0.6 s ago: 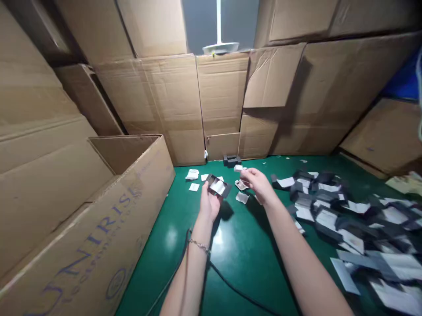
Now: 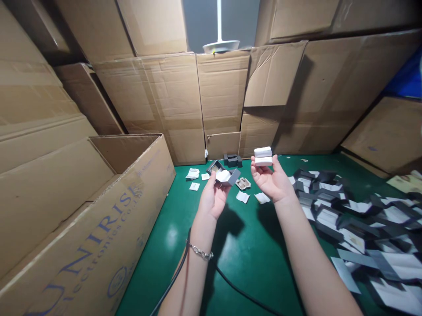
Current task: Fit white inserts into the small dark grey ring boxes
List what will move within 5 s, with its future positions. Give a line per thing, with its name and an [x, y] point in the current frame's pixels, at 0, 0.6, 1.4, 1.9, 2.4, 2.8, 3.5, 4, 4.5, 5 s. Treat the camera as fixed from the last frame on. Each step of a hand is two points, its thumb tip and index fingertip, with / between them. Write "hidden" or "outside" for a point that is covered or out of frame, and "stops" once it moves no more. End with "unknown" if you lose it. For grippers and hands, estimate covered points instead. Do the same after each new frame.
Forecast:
dark grey ring box: [223, 175] [223, 181] [229, 177] [265, 182] [255, 191] [244, 184] [212, 178] [216, 179] [218, 179] [221, 179]
white ring cushion insert: [263, 157] [257, 158] [251, 160] [271, 155] [255, 162] [268, 153] [235, 171] [239, 169] stops
left hand: [213, 172]/[220, 170] [214, 173]/[227, 174] [226, 177]/[230, 174] [232, 178]/[258, 184] [236, 181]/[263, 196] [232, 179]/[246, 180] [202, 174]/[216, 168] [203, 172]/[218, 167] [206, 171]/[220, 166] [209, 171]/[222, 168]
right hand: [273, 156]/[258, 157] [265, 156]/[250, 154] [249, 163]/[254, 156] [279, 153]/[268, 154] [261, 159]/[251, 162] [271, 155]/[273, 148] [232, 180]/[239, 169] [237, 177]/[239, 159] stops

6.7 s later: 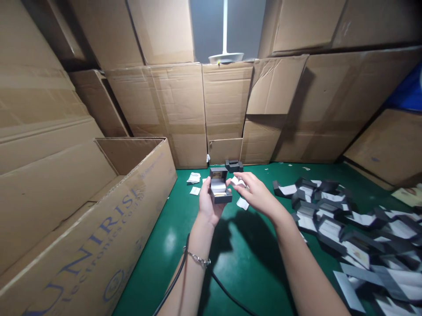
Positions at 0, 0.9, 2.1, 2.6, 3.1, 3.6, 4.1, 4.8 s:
dark grey ring box: [220, 185] [220, 185] [214, 185] [222, 182] [220, 179] [227, 174] [227, 178] [223, 188]
white ring cushion insert: [238, 182] [236, 175] [242, 178] [244, 176] [243, 181] [236, 185] [235, 188] [223, 192]
left hand: [211, 177]/[223, 176] [208, 177]/[221, 174] [203, 179]/[213, 176] [211, 177]/[218, 172] [208, 177]/[211, 170] [220, 179]/[203, 172] [220, 181]/[206, 176] [214, 178]/[223, 179]
right hand: [236, 185]/[233, 175] [234, 181]/[235, 164] [234, 184]/[238, 168] [235, 181]/[243, 163] [231, 185]/[238, 171] [226, 190]/[227, 177] [224, 191]/[224, 182] [230, 188]/[225, 186]

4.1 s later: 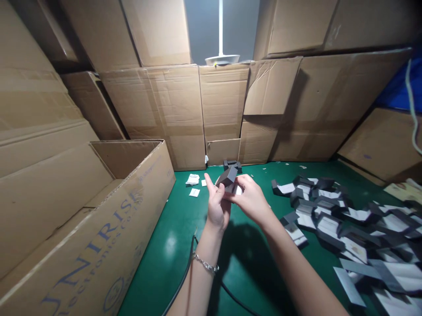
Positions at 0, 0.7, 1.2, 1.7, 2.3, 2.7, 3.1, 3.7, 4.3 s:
dark grey ring box: [228, 179] [224, 189] [224, 188] [226, 191] [225, 190] [219, 187] [219, 188] [217, 186] [213, 186]
white ring cushion insert: [236, 189] [224, 193] [221, 196] [222, 194] [221, 192] [216, 192] [215, 192] [214, 192] [210, 190]
left hand: [221, 183]/[206, 178] [214, 179]/[223, 180] [216, 180]/[229, 186] [220, 182]/[232, 186] [219, 181]/[230, 184] [211, 180]/[221, 181] [210, 182]/[215, 178] [209, 183]/[204, 177] [204, 180]/[207, 174]
right hand: [225, 192]/[225, 183] [231, 189]/[225, 187] [223, 196]/[215, 194] [226, 199]/[221, 199] [223, 196]/[218, 195] [220, 194]/[214, 191] [218, 194]/[214, 191] [217, 195]/[217, 195] [218, 194]/[215, 195]

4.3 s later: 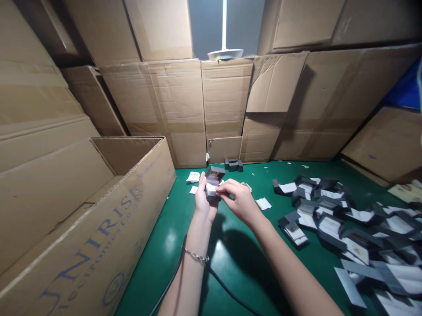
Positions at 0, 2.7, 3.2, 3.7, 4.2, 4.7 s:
dark grey ring box: [214, 183] hidden [229, 200] [225, 196] [231, 182] [235, 186]
white ring cushion insert: [211, 188] hidden [227, 207] [225, 202] [228, 186] [233, 189]
white square lid insert: [193, 190] [193, 190] [193, 190] [241, 188] [251, 176] [241, 178]
right hand: [219, 192]/[216, 193] [221, 187]/[217, 187] [194, 190]/[197, 186] [240, 192]/[240, 188] [251, 177]/[250, 174] [244, 176]/[243, 177]

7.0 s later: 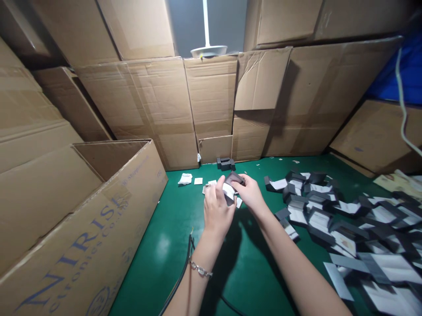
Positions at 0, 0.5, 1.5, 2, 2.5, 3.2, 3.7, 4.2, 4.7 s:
dark grey ring box: [232, 187] [262, 184] hidden hidden [275, 201] stops
white ring cushion insert: [228, 190] [258, 188] hidden hidden [275, 205] stops
dark grey ring box: hidden [225, 165] [225, 165] [223, 167] [217, 186] [165, 184] [198, 186] [212, 189] [214, 193]
flat white liner insert: [239, 202] [239, 202] [239, 202] [239, 202] [239, 202] [239, 202] [235, 205] [233, 176] [213, 189]
left hand: [231, 198]/[223, 178] [249, 225]/[243, 198] [279, 258]/[268, 245] [239, 227]/[245, 225] [209, 187]/[220, 186] [150, 181]/[164, 177] [187, 181]/[200, 180] [200, 180]/[211, 178] [202, 180]/[211, 178]
right hand: [232, 182]/[232, 179] [268, 183]/[264, 175] [240, 173]/[237, 167] [228, 167]/[226, 166] [223, 196]/[220, 193] [221, 217]/[221, 216] [239, 206]/[238, 202] [230, 180]/[236, 163] [218, 191]/[218, 192]

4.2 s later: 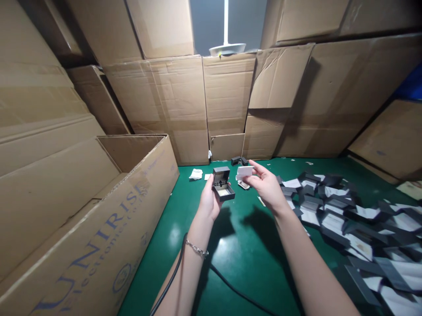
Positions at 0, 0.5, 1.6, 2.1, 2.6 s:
dark grey ring box: [224, 183] [226, 187] [231, 192] [232, 187] [228, 189]
flat white liner insert: [245, 172] [225, 183] hidden [232, 186] hidden
left hand: [213, 174]/[223, 174] [215, 175]/[224, 173] [216, 179]/[223, 176] [232, 189]/[229, 177] [234, 189]/[230, 185]
right hand: [242, 176]/[248, 161] [230, 186]/[230, 186] [226, 196]/[222, 190] [231, 196]/[222, 189] [233, 197]/[227, 193]

